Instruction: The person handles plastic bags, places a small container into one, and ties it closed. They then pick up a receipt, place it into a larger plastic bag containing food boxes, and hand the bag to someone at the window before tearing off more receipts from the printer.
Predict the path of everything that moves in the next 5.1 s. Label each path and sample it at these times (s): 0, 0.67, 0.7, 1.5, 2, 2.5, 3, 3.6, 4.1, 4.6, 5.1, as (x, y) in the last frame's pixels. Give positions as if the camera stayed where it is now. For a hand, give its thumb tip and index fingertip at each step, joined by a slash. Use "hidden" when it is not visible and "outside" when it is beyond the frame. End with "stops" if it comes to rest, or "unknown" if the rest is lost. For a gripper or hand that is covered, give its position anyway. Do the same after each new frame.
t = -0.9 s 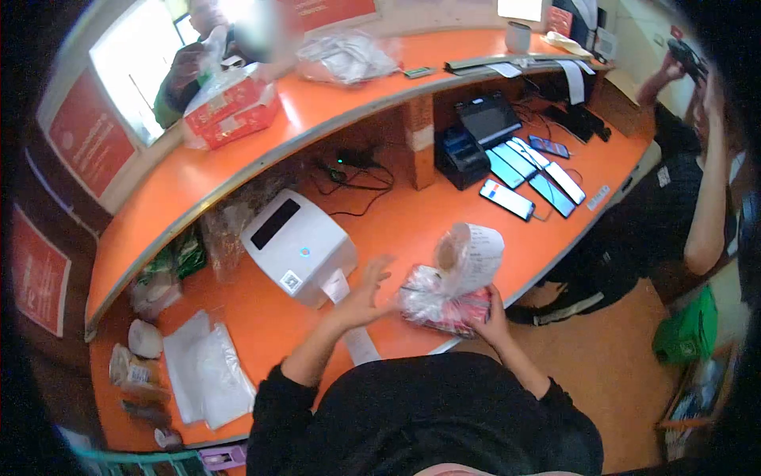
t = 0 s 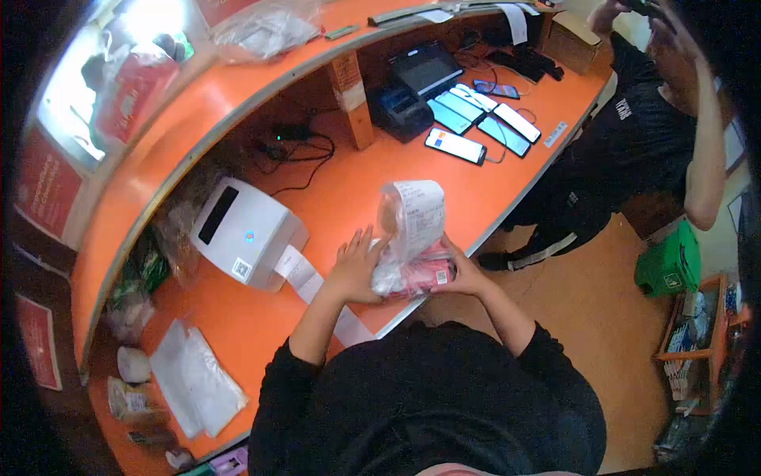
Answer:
clear plastic bag with red food boxes: (414, 274) (417, 281) (416, 282) (301, 372) (276, 396) (276, 376) (273, 369) stops
small bagged container with attached receipt: (413, 218) (424, 218) (423, 218) (278, 297) (235, 369) (225, 353) (215, 351) (210, 358) (218, 345) stops
left hand: (379, 293)/(386, 240) (389, 303)/(393, 256) (389, 303)/(394, 258) (286, 399)/(253, 371) (288, 417)/(252, 408) (289, 403)/(239, 385) (254, 369)/(212, 343) (232, 350)/(218, 342) (205, 340)/(193, 340) (201, 345)/(190, 346) (188, 349)/(172, 350)
right hand: (433, 294)/(443, 229) (423, 219)/(426, 182) (417, 215)/(418, 180) (272, 292)/(266, 279) (235, 357)/(224, 352) (217, 343)/(219, 343) (203, 336)/(201, 334) (222, 327)/(207, 302) (282, 259)/(282, 245) (280, 265)/(283, 250) (278, 267)/(286, 253)

